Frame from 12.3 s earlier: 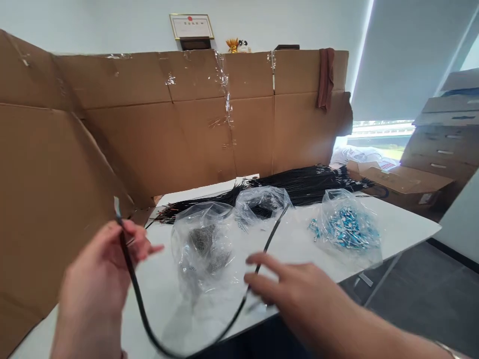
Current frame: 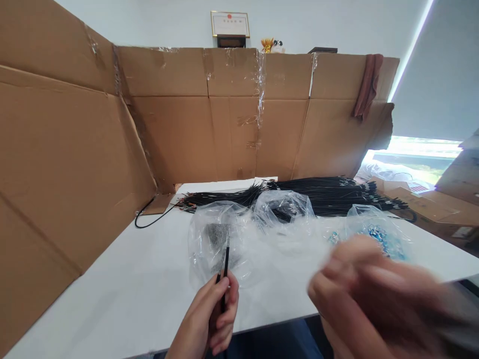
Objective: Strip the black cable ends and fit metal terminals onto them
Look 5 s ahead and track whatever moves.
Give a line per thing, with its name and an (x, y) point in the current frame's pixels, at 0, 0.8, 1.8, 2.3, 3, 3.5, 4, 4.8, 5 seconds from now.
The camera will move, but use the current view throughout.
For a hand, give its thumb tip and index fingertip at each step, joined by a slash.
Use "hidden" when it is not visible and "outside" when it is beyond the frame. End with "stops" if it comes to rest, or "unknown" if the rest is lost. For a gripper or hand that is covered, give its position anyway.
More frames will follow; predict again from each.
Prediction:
black cable: (225, 279) (255, 303) (248, 298) (246, 273) (227, 284) (227, 275) (237, 305) (233, 312) (242, 297)
small metal thread snips: hidden (283, 252) (268, 259) (275, 260) (256, 305) (280, 287) (287, 285) (296, 295) (298, 286)
left hand: (232, 275)/(236, 301) (257, 288)/(272, 294) (253, 275)/(264, 292) (250, 275)/(256, 296) (226, 272)/(227, 301) (233, 280)/(236, 279) (254, 292)/(257, 280) (245, 300)/(257, 308) (251, 305)/(258, 286)
right hand: (275, 267)/(279, 283) (256, 249)/(256, 250) (243, 264)/(244, 234) (252, 255)/(253, 252) (251, 307)/(231, 299) (251, 278)/(251, 269) (254, 274)/(262, 291) (259, 320)/(263, 273) (256, 295)/(263, 268)

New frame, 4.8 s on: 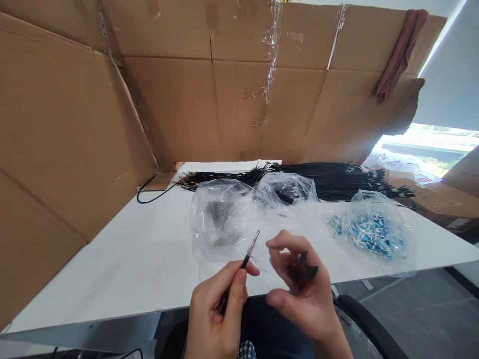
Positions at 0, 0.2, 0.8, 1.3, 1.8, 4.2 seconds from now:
black cable: (234, 282) (244, 270) (239, 267) (248, 270) (252, 277) (232, 271)
small metal thread snips: (304, 270) (305, 261) (289, 311) (307, 301) (310, 317) (349, 320)
left hand: (246, 272)/(258, 280) (252, 277)/(260, 260) (248, 269)/(253, 257) (248, 282)/(259, 262) (240, 288)/(255, 266) (235, 268)/(251, 285)
right hand: (262, 292)/(267, 248) (259, 268)/(267, 243) (256, 275)/(241, 282) (258, 290)/(257, 260) (267, 286)/(255, 278) (313, 328)/(310, 332)

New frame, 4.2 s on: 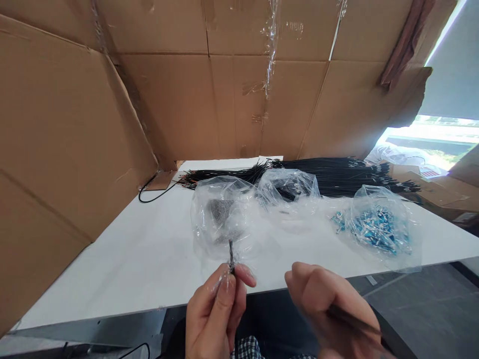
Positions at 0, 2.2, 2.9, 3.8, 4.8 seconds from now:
black cable: (231, 269) (227, 226) (223, 225) (219, 237) (214, 268)
small metal thread snips: (352, 321) (242, 215) (238, 215) (237, 221) (249, 227)
left hand: (233, 267)/(250, 284) (228, 219)/(230, 222) (222, 221)/(218, 223) (224, 229)/(214, 233) (216, 213)/(214, 211)
right hand: (313, 330)/(310, 332) (245, 228)/(254, 220) (242, 227)/(252, 216) (244, 234)/(250, 223) (236, 231)/(243, 252)

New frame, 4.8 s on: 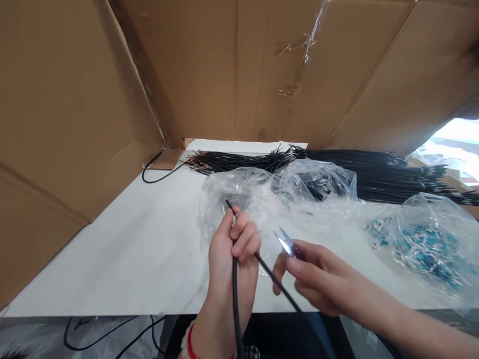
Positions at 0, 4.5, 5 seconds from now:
black cable: (236, 304) outside outside
small metal thread snips: (290, 247) outside outside
right hand: (274, 255)/(278, 282) outside outside

